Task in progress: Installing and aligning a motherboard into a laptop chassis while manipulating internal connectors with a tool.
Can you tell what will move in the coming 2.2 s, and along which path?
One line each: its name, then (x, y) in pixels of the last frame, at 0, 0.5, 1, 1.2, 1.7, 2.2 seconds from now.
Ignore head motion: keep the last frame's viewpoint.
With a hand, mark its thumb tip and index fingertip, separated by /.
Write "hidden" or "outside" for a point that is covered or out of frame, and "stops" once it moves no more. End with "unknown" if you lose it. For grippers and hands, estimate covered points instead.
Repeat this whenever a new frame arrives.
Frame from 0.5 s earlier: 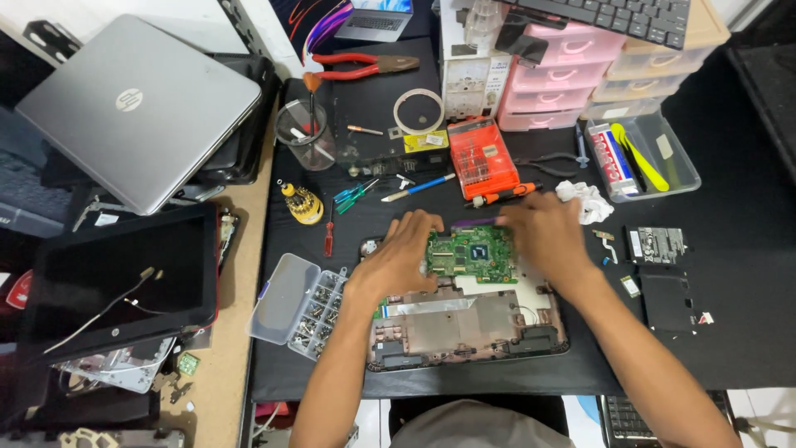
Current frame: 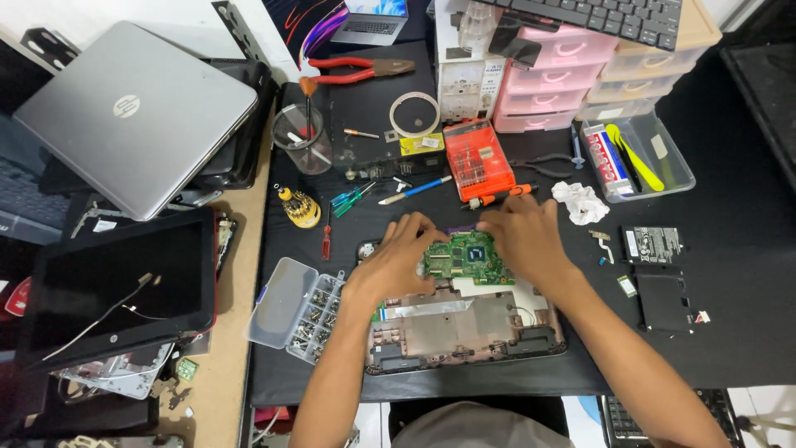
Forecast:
purple-handled brush tool: (466, 231) (475, 240) (503, 233) (468, 243) (497, 237) (513, 233)
right hand: (486, 222)/(483, 224) (501, 231)/(502, 231) (528, 234)/(529, 236) (496, 237)/(496, 241) (528, 237)/(522, 239) (549, 237)/(541, 233)

